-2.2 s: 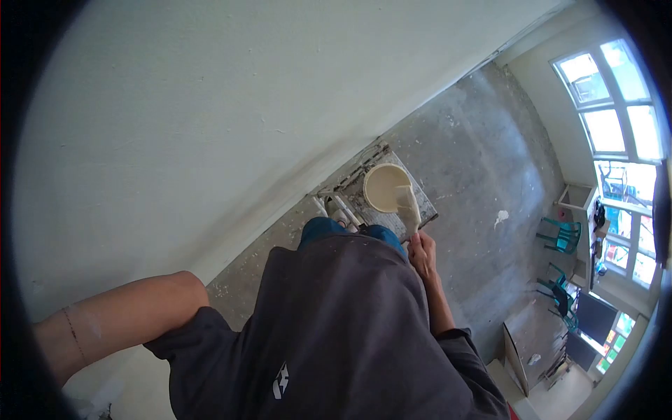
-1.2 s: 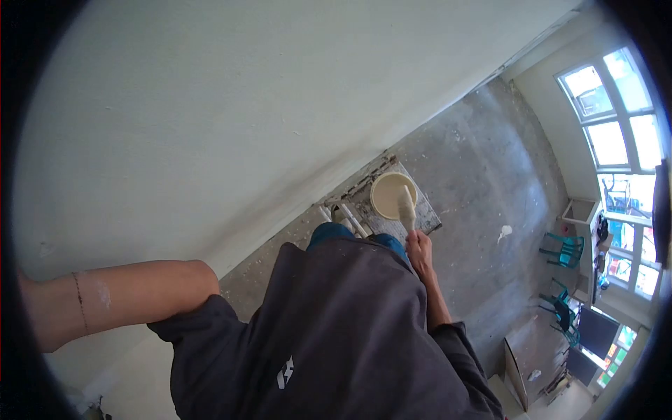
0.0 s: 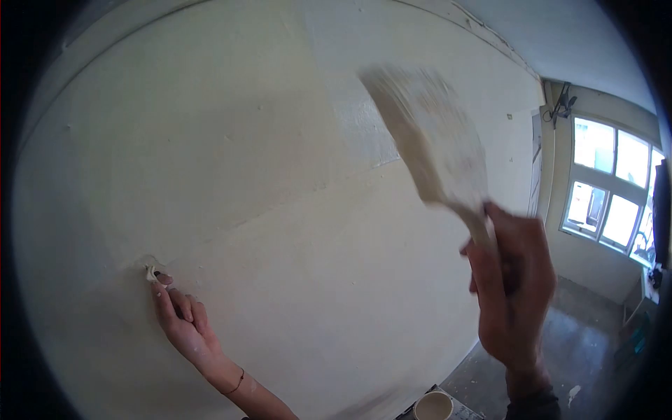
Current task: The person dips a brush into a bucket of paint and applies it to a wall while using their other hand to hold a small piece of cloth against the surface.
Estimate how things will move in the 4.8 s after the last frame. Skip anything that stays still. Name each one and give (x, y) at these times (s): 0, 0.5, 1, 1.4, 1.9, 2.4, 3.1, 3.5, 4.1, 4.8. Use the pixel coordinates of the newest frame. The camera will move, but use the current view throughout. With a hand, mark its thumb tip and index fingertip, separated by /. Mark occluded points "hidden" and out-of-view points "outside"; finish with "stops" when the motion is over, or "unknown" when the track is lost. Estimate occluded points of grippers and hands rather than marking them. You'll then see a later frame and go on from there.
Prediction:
wide paint-covered brush: (446, 168) (313, 37) (323, 109) (300, 48) (302, 55) (327, 41) (333, 145) (369, 192) (276, 61) (309, 130)
right hand: (480, 250)/(486, 217) (336, 85)/(343, 67) (361, 166)/(361, 149) (333, 90)/(340, 74) (337, 102)/(343, 97) (347, 83)/(354, 83) (358, 202)/(363, 184) (407, 269)/(418, 231) (295, 91)/(300, 106) (341, 202)/(350, 182)

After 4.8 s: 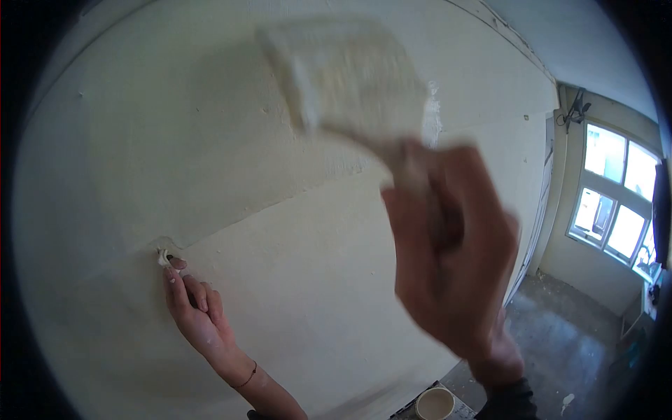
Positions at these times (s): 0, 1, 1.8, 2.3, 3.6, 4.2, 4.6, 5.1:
wide paint-covered brush: (370, 110) (361, 193) (424, 144) (421, 161) (422, 153) (314, 6) outside (361, 184)
right hand: (399, 187)/(409, 168) (388, 257)/(391, 237) (450, 191)/(455, 194) (441, 205)/(455, 221) (568, 149)/(519, 96) (424, 97)/(420, 54) (464, 43)/(477, 2) (400, 241)/(405, 228)

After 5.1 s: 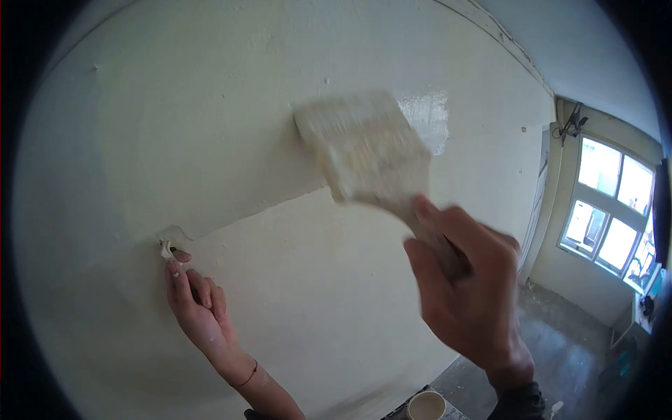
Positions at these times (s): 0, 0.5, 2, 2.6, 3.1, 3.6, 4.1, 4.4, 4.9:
wide paint-covered brush: (383, 178) (372, 111) (414, 13) (505, 55) (451, 27) (445, 38) (434, 20) (469, 54) (459, 32)
right hand: (418, 233)/(423, 221) (408, 180)/(404, 158) (442, 58)/(446, 41) (521, 96)/(520, 89) (482, 69)/(478, 61) (478, 93)/(476, 76) (478, 75)/(471, 58) (504, 100)/(498, 87) (487, 75)/(487, 66)

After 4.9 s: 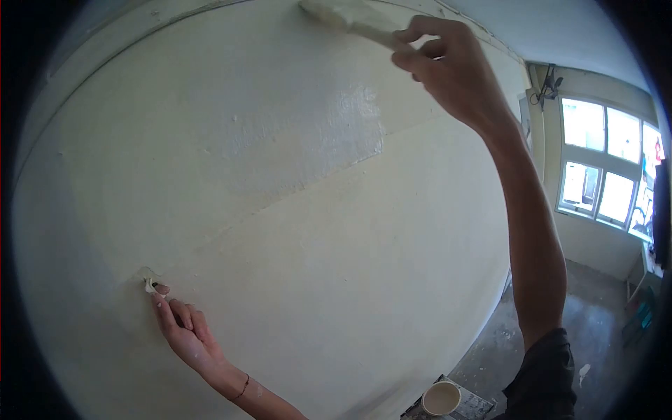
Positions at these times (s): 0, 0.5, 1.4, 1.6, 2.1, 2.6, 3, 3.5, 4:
wide paint-covered brush: (362, 25) (384, 67) (401, 220) (365, 61) (304, 85) (210, 44) (207, 46) (205, 64) (252, 108)
right hand: (402, 60)/(404, 50) (420, 111)/(426, 116) (426, 266)/(432, 257) (399, 114)/(403, 110) (343, 134)/(347, 123) (275, 87)/(283, 83) (251, 86)/(260, 75) (272, 105)/(271, 72) (283, 143)/(294, 145)

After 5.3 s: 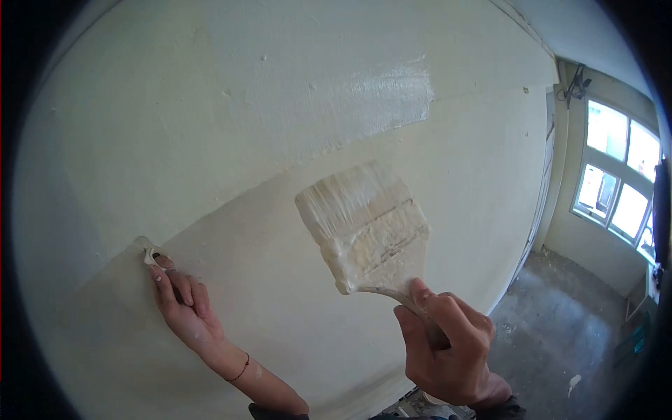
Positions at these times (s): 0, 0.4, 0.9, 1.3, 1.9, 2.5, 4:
wide paint-covered brush: (386, 262) (370, 270) (356, 251) (387, 212) (444, 206) (452, 208) (431, 196)
right hand: (404, 318)/(415, 282) (392, 321)/(399, 297) (381, 311)/(388, 283) (410, 273)/(415, 252) (470, 256)/(479, 246) (480, 251)/(495, 250) (457, 256)/(471, 250)

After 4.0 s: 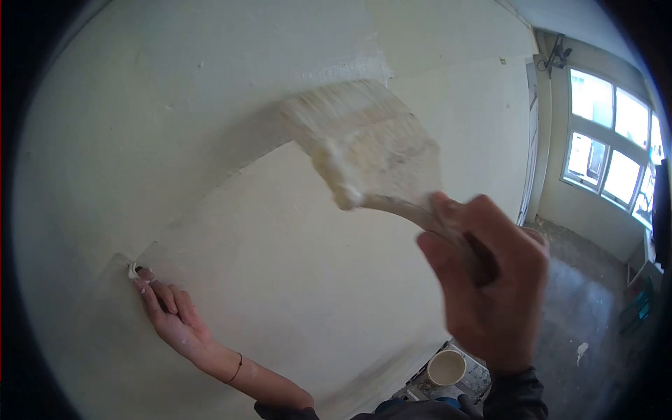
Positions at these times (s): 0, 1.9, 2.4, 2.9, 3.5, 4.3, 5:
wide paint-covered brush: (394, 176) (484, 339) (485, 347) (486, 354) (457, 353) (453, 360) (455, 359)
left hand: (136, 284)/(147, 269) (136, 299)/(133, 273) unknown
right hand: (430, 240)/(445, 232) (495, 357)/(496, 348) unknown

